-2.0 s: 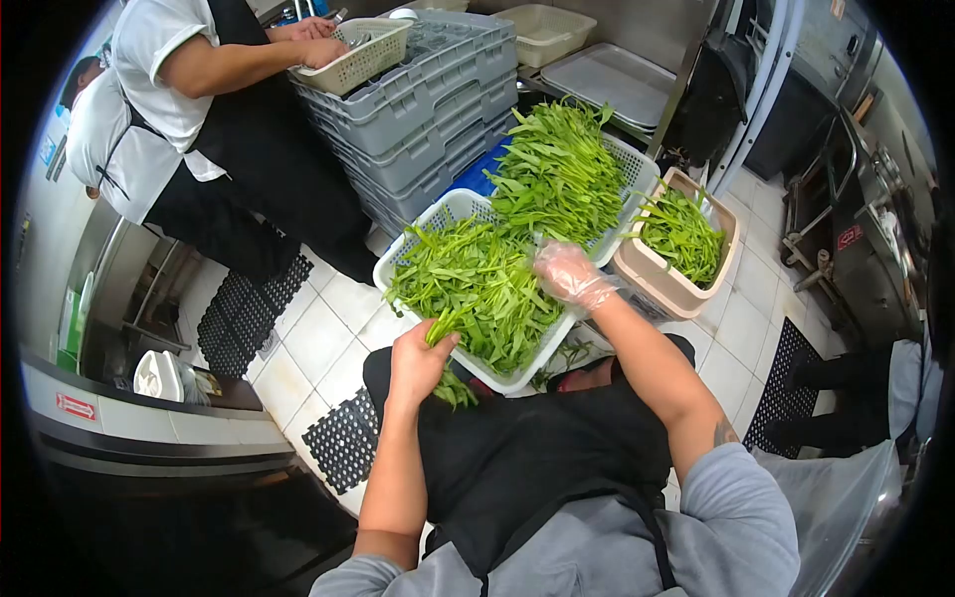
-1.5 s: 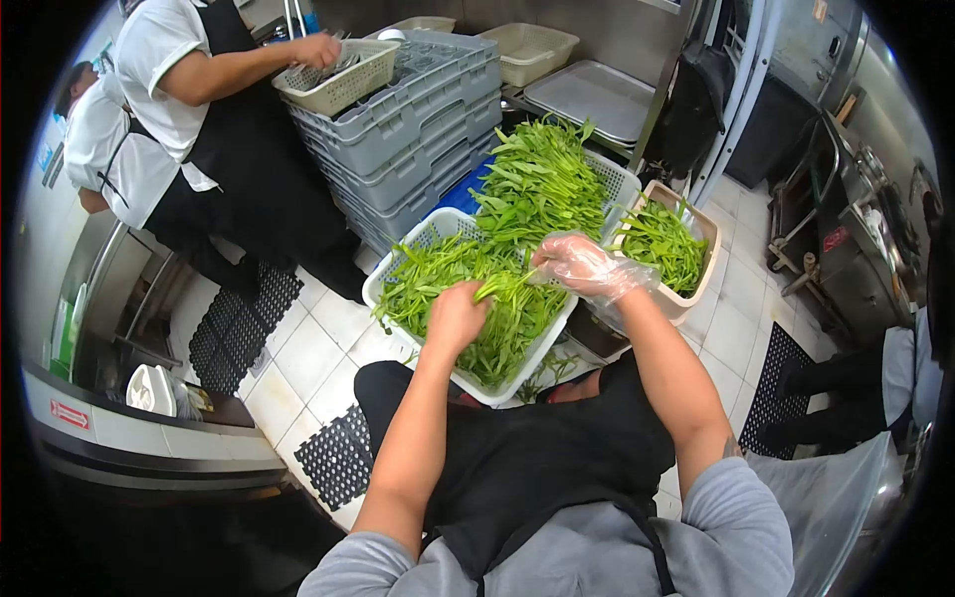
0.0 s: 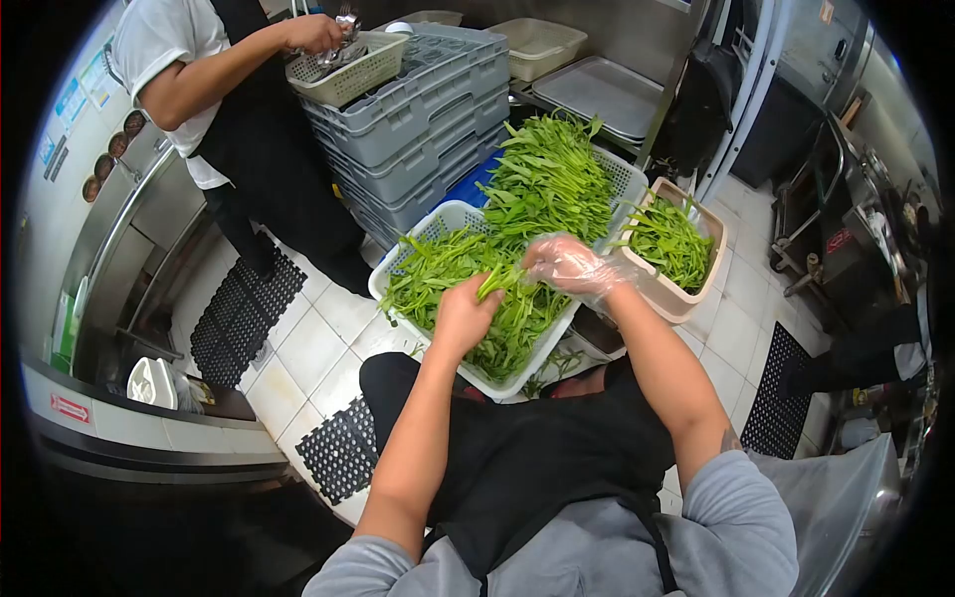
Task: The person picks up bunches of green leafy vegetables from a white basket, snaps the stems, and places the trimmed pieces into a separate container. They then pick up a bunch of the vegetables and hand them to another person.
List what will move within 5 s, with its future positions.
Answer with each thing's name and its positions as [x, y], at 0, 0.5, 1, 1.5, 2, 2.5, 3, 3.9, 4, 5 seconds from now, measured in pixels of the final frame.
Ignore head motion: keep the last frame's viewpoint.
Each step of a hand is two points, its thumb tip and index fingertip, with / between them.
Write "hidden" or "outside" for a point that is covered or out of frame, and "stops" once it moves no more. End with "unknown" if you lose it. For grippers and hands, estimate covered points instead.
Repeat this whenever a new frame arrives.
bunch of green leafy stems: [480, 298] [475, 297] [461, 288] [468, 277] [436, 288] [435, 294] [482, 296] [484, 283] [486, 280] [421, 289]
left hand: [497, 294]/[490, 283] [482, 298]/[479, 276] [467, 289]/[459, 274] [489, 281]/[480, 263] [434, 260]/[439, 249] [448, 280]/[445, 273] [495, 303]/[488, 289] [499, 282]/[494, 275] [503, 286]/[498, 278] [434, 276]/[434, 277]
right hand: [533, 277]/[530, 268] [531, 266]/[526, 256] [530, 276]/[525, 270] [523, 269]/[520, 266] [483, 323]/[488, 308] [516, 306]/[527, 309] [507, 279]/[513, 278] [520, 279]/[528, 271] [516, 282]/[528, 277] [542, 278]/[537, 271]

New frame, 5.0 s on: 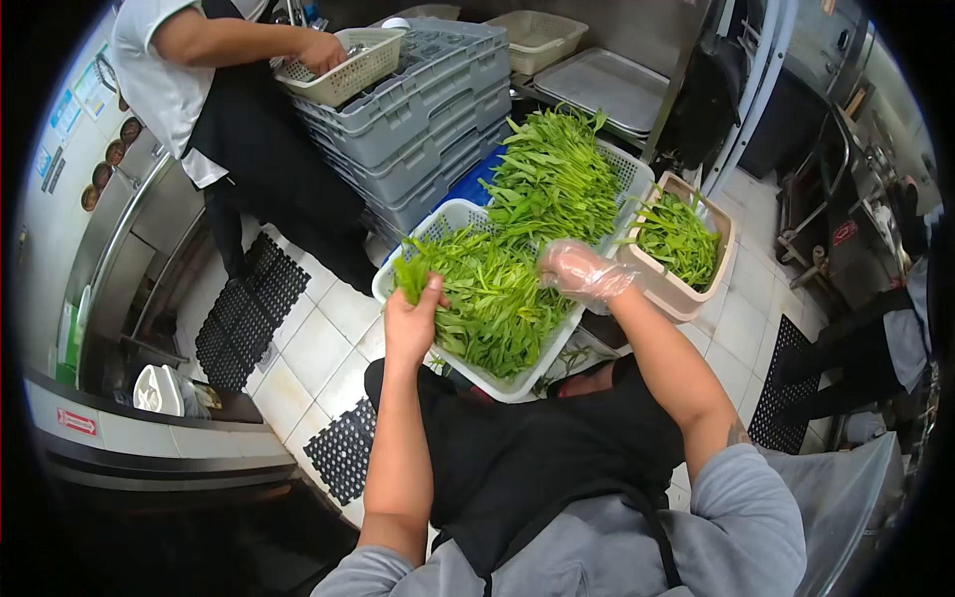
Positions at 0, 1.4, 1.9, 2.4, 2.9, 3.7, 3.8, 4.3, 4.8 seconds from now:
bunch of green leafy stems: [425, 296] [427, 325] [456, 305] [467, 292] [474, 277] [485, 281] [484, 282] [433, 309] [482, 292]
left hand: [438, 281]/[438, 282] [441, 309]/[440, 304] [470, 303]/[464, 295] [477, 296]/[473, 283] [488, 281]/[475, 265] [506, 283]/[505, 272] [505, 284]/[504, 273] [440, 290]/[441, 287] [488, 298]/[482, 283]
right hand: [549, 279]/[544, 272] [527, 278]/[523, 274] [517, 276]/[514, 270] [532, 261]/[528, 252] [525, 253]/[521, 245] [535, 257]/[529, 246] [532, 262]/[526, 251] [524, 302]/[527, 293] [524, 286]/[523, 280]

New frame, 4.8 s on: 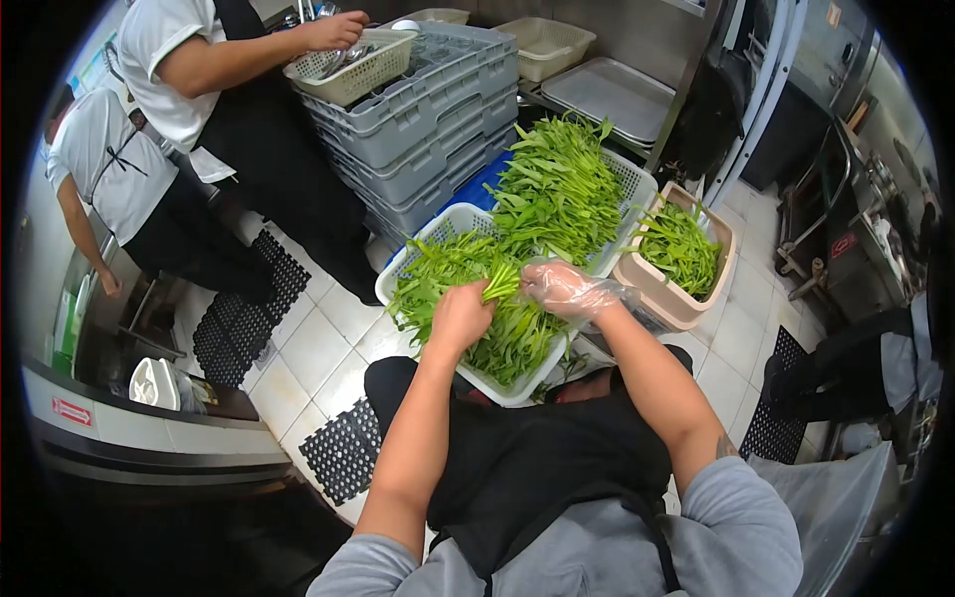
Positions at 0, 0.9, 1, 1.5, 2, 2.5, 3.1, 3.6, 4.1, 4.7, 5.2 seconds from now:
bunch of green leafy stems: [486, 296] [460, 295] [441, 300] [424, 333] [437, 315] [465, 333] [456, 267] [427, 276] [487, 293] [511, 299] [444, 337]
left hand: [493, 302]/[487, 287] [477, 294]/[468, 283] [454, 296]/[452, 292] [434, 319]/[432, 313] [447, 305]/[439, 293] [485, 335]/[482, 322] [466, 237]/[462, 231] [411, 245]/[422, 228] [501, 293]/[493, 280] [521, 302]/[515, 293] [443, 310]/[441, 310]
right hand: [529, 291]/[527, 285] [509, 269]/[513, 266] [519, 272]/[523, 268] [527, 297]/[524, 289] [515, 267]/[513, 258] [544, 251]/[536, 242] [554, 282]/[548, 278] [547, 293]/[539, 284] [562, 281]/[546, 267] [550, 295]/[546, 282] [510, 270]/[503, 241]

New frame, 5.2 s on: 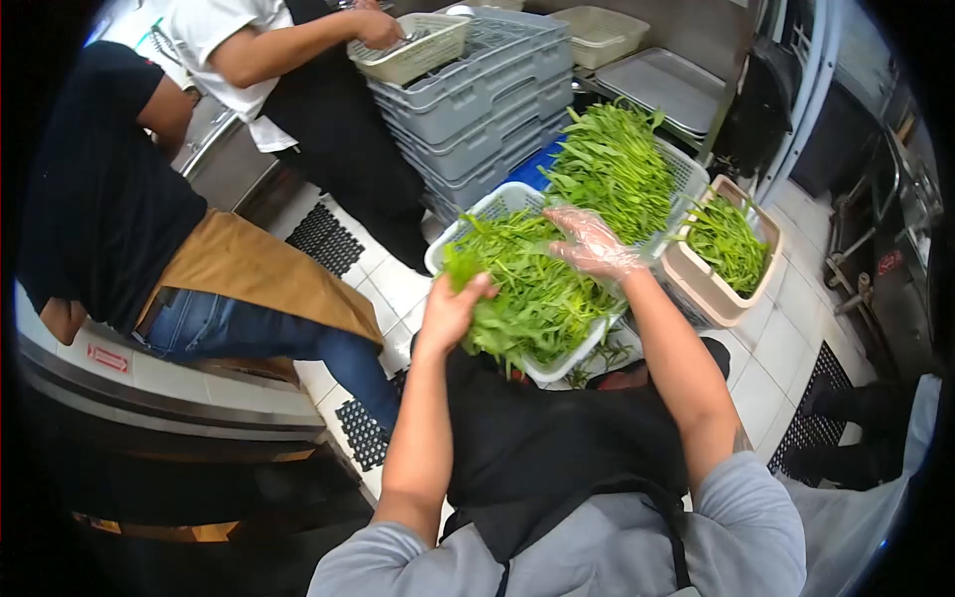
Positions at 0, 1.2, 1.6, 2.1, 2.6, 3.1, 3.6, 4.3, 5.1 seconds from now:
bunch of green leafy stems: [485, 303] [494, 291] [497, 282] [532, 260] [526, 265] [474, 253] [558, 252] [490, 294] [482, 312]
left hand: [486, 277]/[485, 277] [506, 288]/[502, 282] [514, 283]/[507, 266] [547, 265]/[539, 248] [535, 272]/[526, 257] [480, 239]/[473, 234] [554, 251]/[557, 236] [505, 284]/[501, 280] [491, 290]/[490, 293]
right hand: [555, 245]/[551, 217] [570, 222]/[558, 208] [563, 239]/[548, 225] [572, 218]/[564, 207] [595, 211]/[599, 201] [615, 191]/[607, 182] [593, 237]/[585, 231] [543, 258]/[550, 258] [582, 271]/[581, 267]

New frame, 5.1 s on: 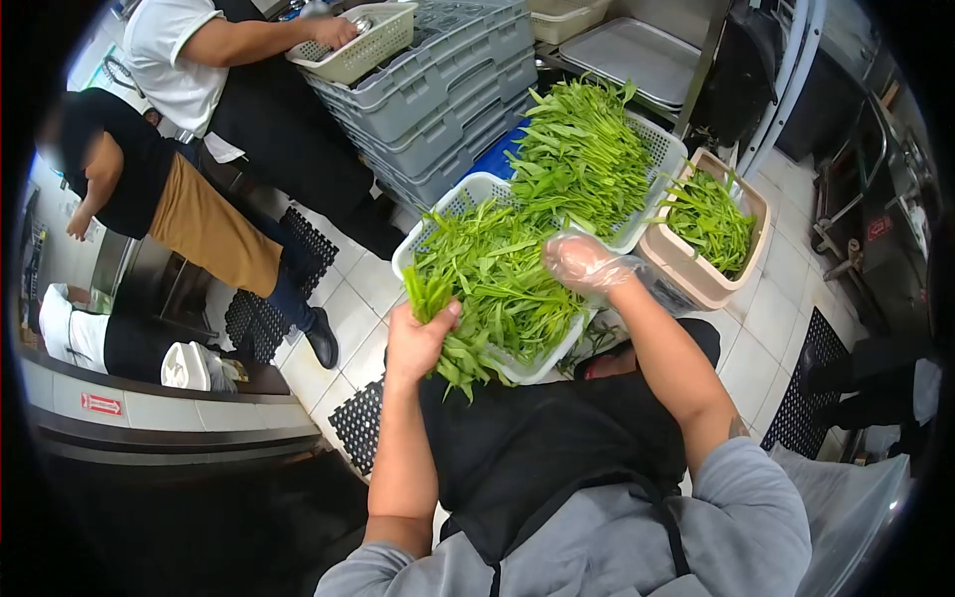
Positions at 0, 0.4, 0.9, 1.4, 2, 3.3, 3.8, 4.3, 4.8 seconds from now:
bunch of green leafy stems: [448, 328] [499, 279] [499, 271] [494, 298] [427, 312] [414, 328] [506, 305] [508, 308] [511, 209]
left hand: [454, 304]/[454, 307] [509, 270]/[509, 261] [506, 269]/[499, 258] [499, 284]/[489, 279] [393, 287]/[395, 276] [452, 283]/[444, 271] [526, 291]/[520, 273] [496, 301]/[482, 287] [471, 216]/[471, 201]
right hand: [555, 268]/[553, 263] [545, 238]/[539, 227] [532, 255]/[535, 242] [546, 257]/[554, 251] [539, 302]/[544, 297] [565, 245]/[568, 247] [561, 251]/[559, 249] [522, 296]/[530, 294] [564, 298]/[559, 278]

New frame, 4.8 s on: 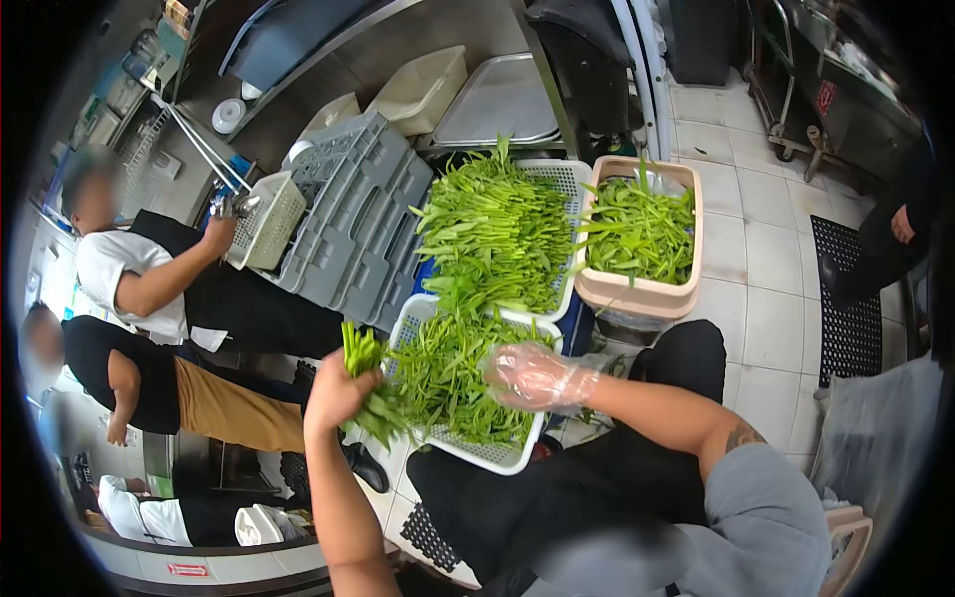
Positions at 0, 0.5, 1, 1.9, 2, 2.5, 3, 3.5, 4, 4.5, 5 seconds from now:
bunch of green leafy stems: [370, 384] [467, 196] [499, 194] [499, 194] [499, 194] hidden hidden hidden hidden hidden hidden
left hand: [378, 374]/[375, 359] [496, 238]/[473, 197] [500, 224]/[483, 193] [510, 212]/[473, 196] [505, 207]/[468, 193] [417, 305]/[389, 294] [496, 424]/[474, 409] [497, 409]/[473, 397] [505, 380]/[490, 360] [460, 405]/[455, 397] [485, 432]/[485, 425]
right hand: [504, 395]/[494, 378] [537, 351]/[528, 332] [539, 340]/[532, 325] [533, 354]/[529, 340] [532, 352]/[530, 339] [531, 370]/[527, 359] [528, 389]/[532, 383] [532, 388]/[533, 382] [536, 386]/[531, 380] [503, 363]/[496, 346] [516, 374]/[511, 355]

